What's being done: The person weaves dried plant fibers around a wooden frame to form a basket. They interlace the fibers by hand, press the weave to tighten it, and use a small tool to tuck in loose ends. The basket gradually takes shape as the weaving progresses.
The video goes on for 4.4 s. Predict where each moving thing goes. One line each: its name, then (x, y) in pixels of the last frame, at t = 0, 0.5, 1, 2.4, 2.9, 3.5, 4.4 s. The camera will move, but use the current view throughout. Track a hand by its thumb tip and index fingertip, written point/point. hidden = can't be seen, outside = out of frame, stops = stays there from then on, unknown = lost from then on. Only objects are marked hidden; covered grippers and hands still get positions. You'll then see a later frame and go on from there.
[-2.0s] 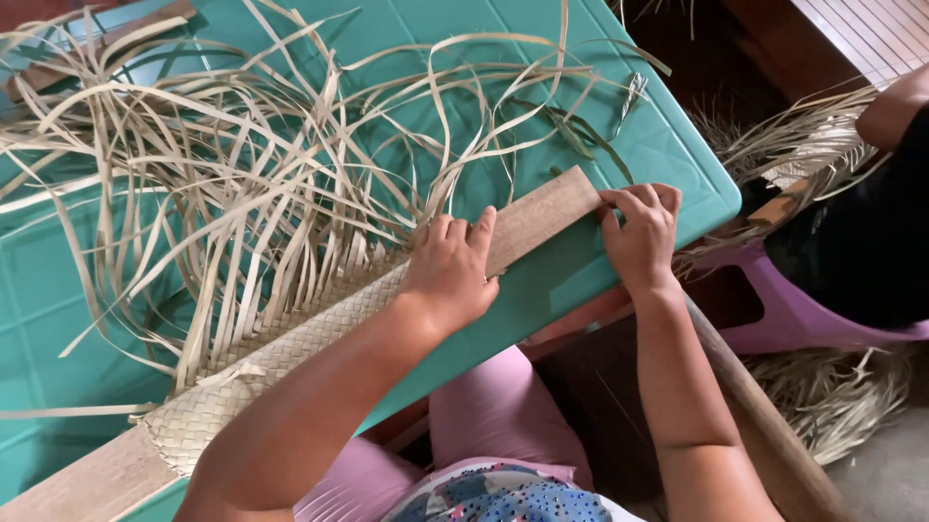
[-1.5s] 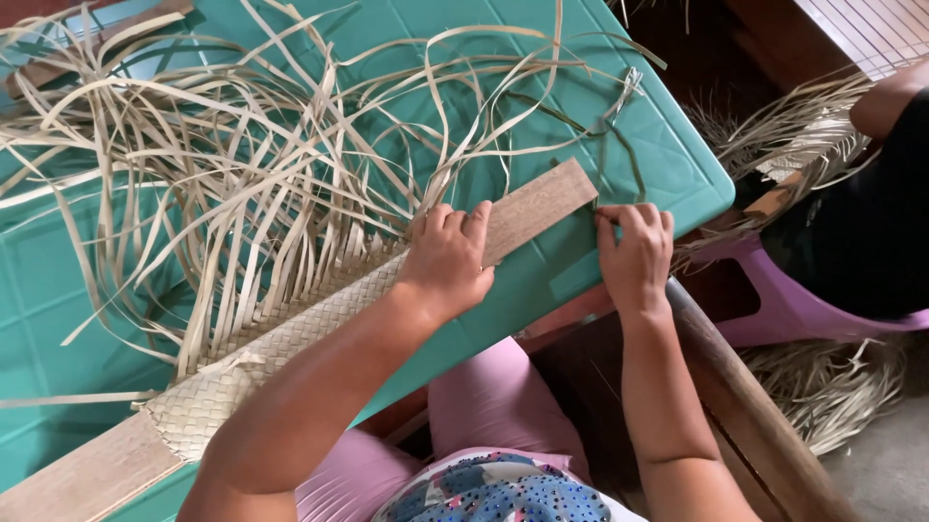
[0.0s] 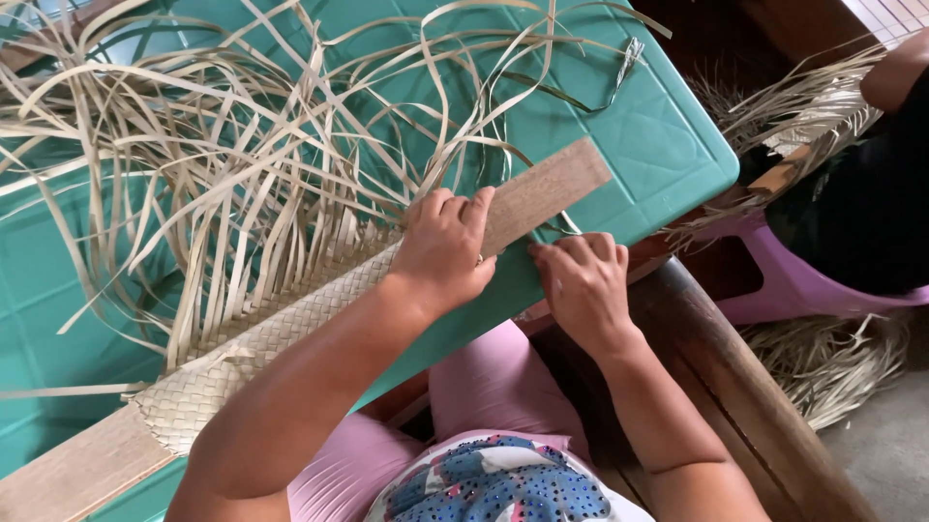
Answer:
wooden slat frame with woven fibers: (298, 328) (295, 326) (283, 338) (275, 345) (276, 347) (271, 344) (295, 333)
green plastic tie string: (540, 225) (524, 238) stops
left hand: (488, 261)/(486, 188) (485, 264)/(482, 198) (488, 263)/(484, 196) (485, 259)/(486, 192) (484, 261)/(483, 199) (479, 258)/(481, 195) (461, 229)/(467, 199)
right hand: (537, 262)/(534, 256) (584, 201)/(584, 188) (531, 131)/(535, 143) (468, 88)/(460, 12) (473, 139)/(491, 136) (430, 42)/(438, 54) (472, 183)/(476, 167)

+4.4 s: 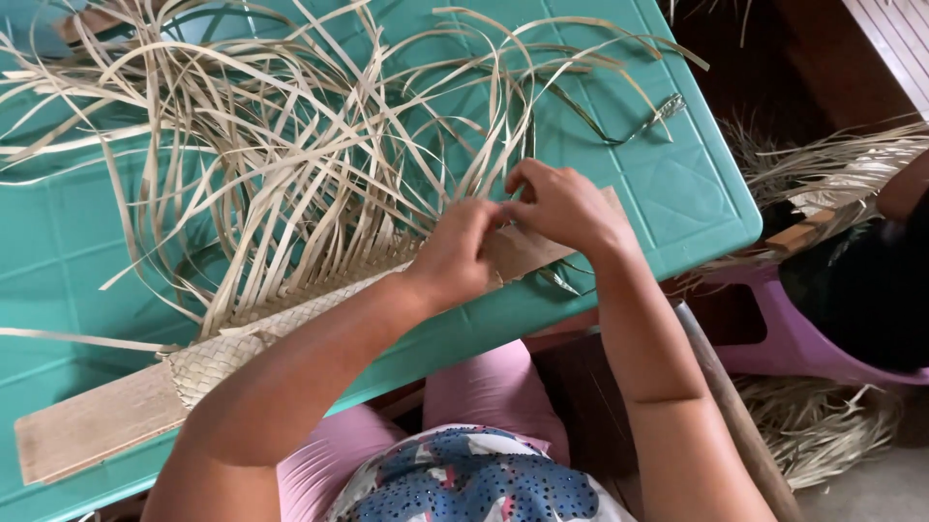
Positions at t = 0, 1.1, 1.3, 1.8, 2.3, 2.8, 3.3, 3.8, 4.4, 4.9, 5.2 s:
green plastic tie string: (555, 273) (555, 273) (555, 273) (555, 271) (546, 281) (539, 285) (536, 231) (544, 226) (534, 252) (533, 280) (533, 256)
left hand: (487, 248)/(498, 221) (496, 273)/(521, 248) (495, 284)/(521, 256) (512, 232)/(528, 206) (517, 230)/(545, 211) (509, 210)/(513, 199) (517, 209)/(509, 196) (511, 195)/(509, 189) (520, 199)/(521, 162) (527, 182)/(529, 183) (539, 208)/(547, 204)
right hand: (506, 207)/(512, 191) (438, 111)/(419, 110) (500, 115)/(473, 71) (598, 301)/(592, 283) (550, 333)/(560, 326) (537, 349)/(551, 343) (544, 211)/(536, 207) (562, 203)/(555, 202) (524, 287)/(548, 250) (534, 311)/(529, 295) (568, 261)/(556, 276)

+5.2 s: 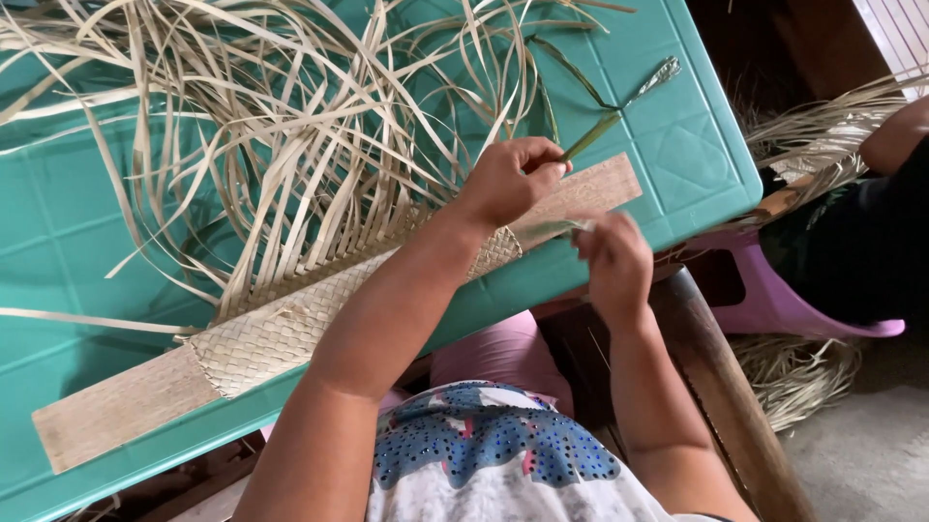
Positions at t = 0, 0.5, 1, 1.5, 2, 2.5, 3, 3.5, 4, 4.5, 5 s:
green plastic tie string: (555, 218) (567, 186) (564, 196) (570, 200) (554, 209) (552, 210) stops
left hand: (561, 169)/(568, 164) (569, 195)/(578, 134) (568, 177)/(569, 168) (562, 192)/(568, 199) (539, 166)/(558, 152) (563, 161)/(535, 171) (551, 172)/(543, 178) (557, 175)/(555, 176) (543, 166)/(534, 164) (555, 173)/(546, 170) (546, 216)/(552, 186)
right hand: (593, 221)/(579, 236) (577, 179)/(574, 174) (565, 208)/(569, 187) (587, 201)/(584, 176) (562, 232)/(564, 236) (587, 231)/(589, 228) (568, 250)/(565, 248) (589, 257)/(583, 259) (548, 282)/(558, 276) (533, 281)/(545, 276) (602, 254)/(593, 215)

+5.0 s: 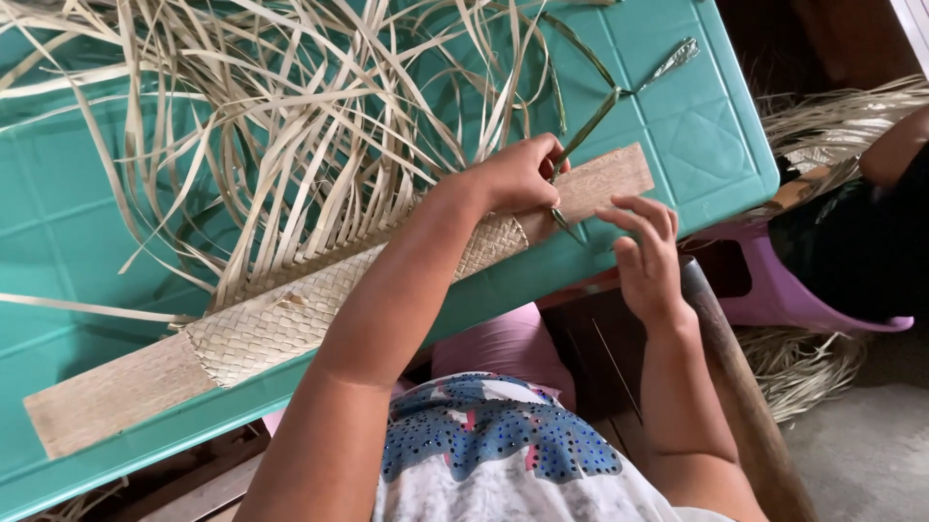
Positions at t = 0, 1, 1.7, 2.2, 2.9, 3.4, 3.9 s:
green plastic tie string: (556, 206) (554, 198) (553, 196) (559, 183) (568, 190) (570, 192) (563, 187)
left hand: (555, 207)/(561, 175) (551, 163)/(548, 167) (550, 160)/(546, 161) (551, 194)/(552, 185) (567, 173)/(592, 161) (547, 184)/(569, 190) (553, 187)/(555, 187)
right hand: (613, 248)/(605, 207) (559, 228)/(560, 222) (557, 233)/(559, 227) (564, 185)/(583, 178) (561, 187)/(566, 194) (572, 183)/(576, 182) (557, 213)/(585, 193)

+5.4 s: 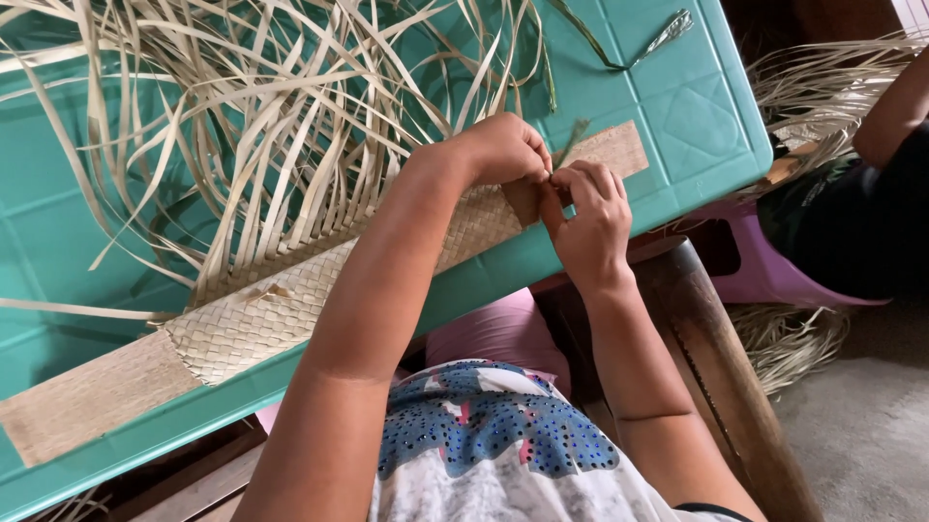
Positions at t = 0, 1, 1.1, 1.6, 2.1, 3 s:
wooden slat frame with woven fibers: (331, 289) (331, 289) (331, 289) (342, 276) (334, 288) (363, 269)
green plastic tie string with frayed end: (618, 68) (618, 68) (618, 68) (606, 56) (534, 167) (242, 335)
left hand: (539, 178)/(548, 180) (540, 161)/(541, 158) (539, 159)/(539, 139) (512, 168)/(532, 155) (471, 283)/(463, 291) (220, 387)/(137, 349)
right hand: (548, 180)/(556, 184) (552, 215)/(556, 215) (563, 199)/(563, 201) (570, 84)/(580, 101) (480, 303)/(478, 288) (352, 316)/(333, 277)

